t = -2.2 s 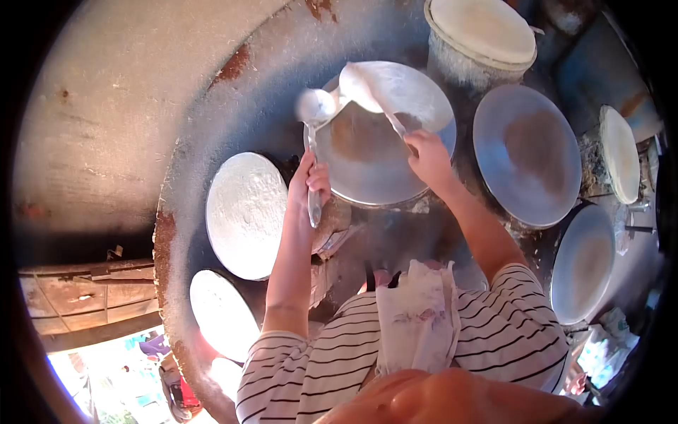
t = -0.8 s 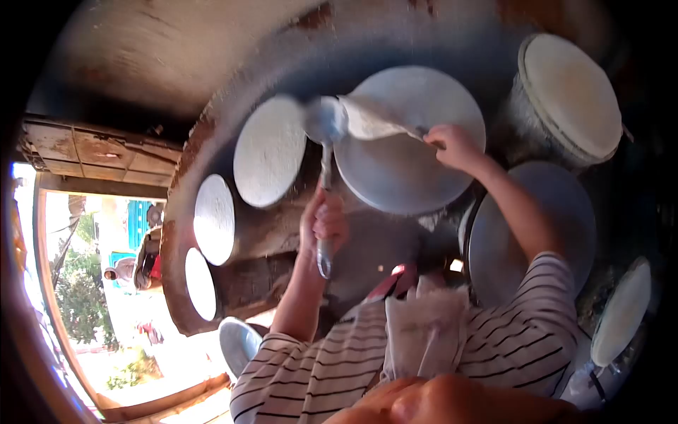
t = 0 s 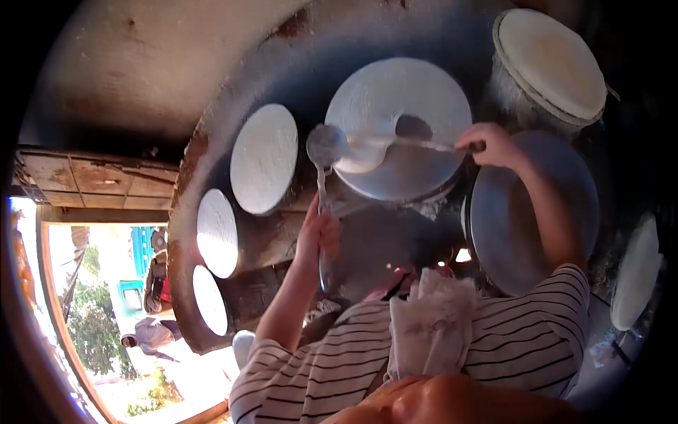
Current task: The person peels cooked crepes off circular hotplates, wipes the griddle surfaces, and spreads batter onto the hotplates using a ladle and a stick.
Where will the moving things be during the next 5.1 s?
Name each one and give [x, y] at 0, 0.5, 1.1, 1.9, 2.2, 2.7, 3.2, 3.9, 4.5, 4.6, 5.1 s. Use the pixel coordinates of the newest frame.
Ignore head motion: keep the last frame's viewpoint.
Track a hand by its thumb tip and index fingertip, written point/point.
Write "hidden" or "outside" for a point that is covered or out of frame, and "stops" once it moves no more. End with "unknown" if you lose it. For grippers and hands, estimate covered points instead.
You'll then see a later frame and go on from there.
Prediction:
metal ladle: [322, 187] [252, 187] [220, 213] [306, 182] [355, 166] [349, 148] [347, 174] [289, 255] [551, 323] [559, 313] [566, 223]
long flat spreader stick: [413, 143] [324, 174] [369, 185] [419, 211] [439, 192] [431, 181] [417, 207] [403, 207] [532, 317] [534, 311] [567, 280]
left hand: [327, 207]/[323, 186] [251, 193]/[246, 212] [220, 231]/[224, 214] [301, 201]/[310, 182] [338, 191]/[352, 166] [349, 146]/[334, 160] [353, 171]/[346, 187] [293, 256]/[291, 279] [555, 319]/[540, 326] [560, 311]/[555, 315] [558, 238]/[573, 217]
right hand: [478, 157]/[462, 147] [328, 196]/[335, 186] [361, 195]/[363, 190] [422, 257]/[427, 244] [440, 227]/[444, 208] [442, 220]/[445, 203] [415, 244]/[421, 230] [419, 247]/[421, 235] [507, 328]/[521, 321] [507, 322]/[521, 316] [533, 306]/[547, 295]

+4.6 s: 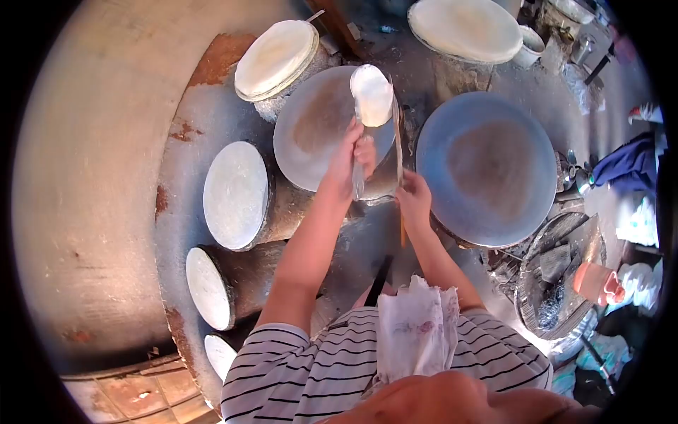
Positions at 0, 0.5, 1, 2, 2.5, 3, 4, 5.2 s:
metal ladle: [359, 127] [321, 107] [277, 111] [262, 159] [298, 166] [287, 184] [202, 208] [246, 204]
long flat spreader stick: [399, 157] [360, 115] [346, 111] [316, 109] [309, 124] [329, 118] [322, 198] [366, 181]
left hand: [358, 126]/[361, 132] [326, 117]/[323, 98] [281, 136]/[277, 117] [285, 191]/[273, 173] [314, 217]/[302, 194] [308, 240]/[297, 221] [211, 218]/[212, 214] [254, 216]/[252, 192]
right hand: [396, 189]/[401, 173] [374, 156]/[369, 139] [361, 158]/[356, 145] [354, 110]/[343, 105] [358, 114]/[346, 115] [368, 103]/[355, 104] [329, 217]/[333, 201] [372, 209]/[369, 199]

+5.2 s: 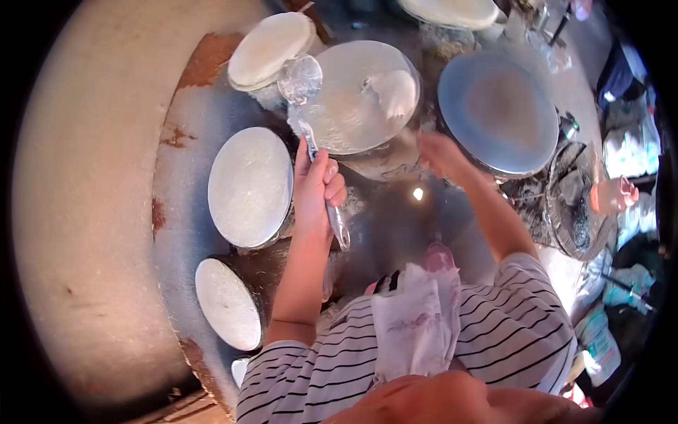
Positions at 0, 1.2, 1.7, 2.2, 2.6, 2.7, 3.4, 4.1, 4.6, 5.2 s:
metal ladle: [309, 138] [351, 84] [379, 98] outside outside outside [383, 422] [383, 422] hidden hidden
long flat spreader stick: [408, 125] [415, 86] [393, 59] [372, 258] [295, 305] [292, 307] [226, 243] [180, 287] [168, 314] [145, 261]
large thin round crepe: [228, 303] [228, 303] [228, 303] [228, 303] [228, 303] [228, 303] [228, 303] [228, 303] [214, 310] [183, 325]
left hand: [318, 153]/[308, 131] [356, 77]/[354, 83] [379, 106]/[388, 119] outside outside outside [326, 419]/[323, 419] [233, 351]/[230, 349] [198, 338]/[198, 336] [163, 366]/[163, 364]
right hand: [420, 150]/[412, 144] [442, 96]/[436, 90] [425, 81]/[419, 74] [397, 220]/[384, 221] [293, 295]/[294, 291] [289, 298]/[291, 294] [247, 230]/[238, 226] [197, 271]/[195, 262] [176, 297]/[173, 294] [161, 278]/[162, 270]

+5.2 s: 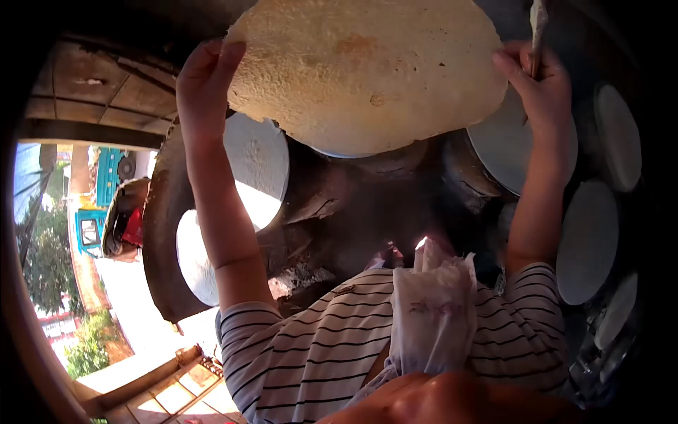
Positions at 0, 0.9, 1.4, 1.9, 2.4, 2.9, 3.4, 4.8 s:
metal ladle: hidden hidden hidden [261, 337] [282, 346] [268, 326] [208, 396] outside
long flat spreader stick: [536, 37] [651, 178] [649, 195] [351, 276] [240, 324] [258, 329] [227, 374] [508, 397]
large thin round crepe: [362, 69] [618, 134] stops
left hand: [236, 46]/[241, 42] [612, 130]/[615, 132] [517, 177]/[521, 162] [253, 312]/[245, 316] [284, 342]/[279, 344] [267, 325]/[265, 322] [213, 392]/[221, 399] outside
right hand: [496, 54]/[512, 62] [632, 177]/[632, 182] [625, 192]/[624, 184] [396, 295]/[388, 289] [252, 321]/[254, 318] [269, 329]/[266, 325] [245, 380]/[237, 371] [462, 408]/[475, 409]

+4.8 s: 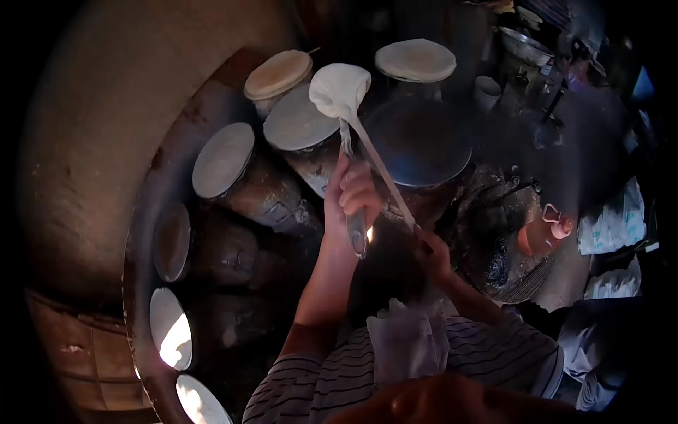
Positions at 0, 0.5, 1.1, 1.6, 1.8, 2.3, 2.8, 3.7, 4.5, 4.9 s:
metal ladle: [346, 146] [450, 144] [410, 114] [393, 111] [380, 112] [377, 124] [384, 142] [389, 174] [379, 168] [298, 130]
long flat spreader stick: [387, 178] [465, 180] [450, 156] [438, 132] [440, 131] [434, 117] [424, 111] [419, 133] [432, 153] [358, 162]
left hand: [342, 153]/[342, 176] [452, 152]/[450, 145] [411, 122]/[418, 110] [388, 124]/[394, 110] [375, 129]/[379, 116] [382, 134]/[378, 120] [392, 155]/[382, 140] [393, 197]/[384, 181] [386, 185]/[377, 169] [294, 143]/[300, 126]
right hand: [413, 243]/[413, 224] [453, 219]/[459, 207] [431, 192]/[436, 181] [432, 170]/[436, 159] [432, 163]/[435, 156] [442, 148]/[438, 140] [450, 138]/[444, 131] [456, 140]/[447, 137] [469, 179]/[460, 171] [352, 182]/[358, 178]

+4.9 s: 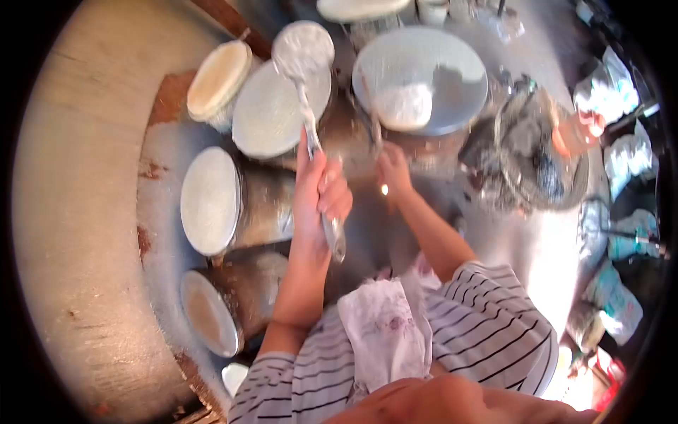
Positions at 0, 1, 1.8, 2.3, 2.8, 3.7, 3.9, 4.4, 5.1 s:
metal ladle: [310, 125] [378, 88] [472, 71] [432, 62] [452, 113] [175, 312] [186, 310] [182, 316] [192, 335]
long flat spreader stick: [376, 129] [462, 93] [476, 86] [484, 86] [456, 113] [223, 279] [215, 292] [190, 299] [188, 294]
left hand: [316, 147]/[308, 118] [404, 134]/[377, 102] [480, 84]/[465, 70] [429, 59]/[422, 70] [454, 107]/[455, 121] [176, 313]/[182, 323] [185, 311]/[190, 318] [181, 315]/[179, 310] [198, 335]/[192, 332]
right hand: [381, 156]/[384, 147] [479, 134]/[473, 130] [488, 113]/[484, 100] [506, 114]/[501, 106] [472, 144]/[469, 131] [248, 289]/[238, 277] [235, 303]/[228, 295] [207, 304]/[198, 299] [211, 299]/[203, 298]

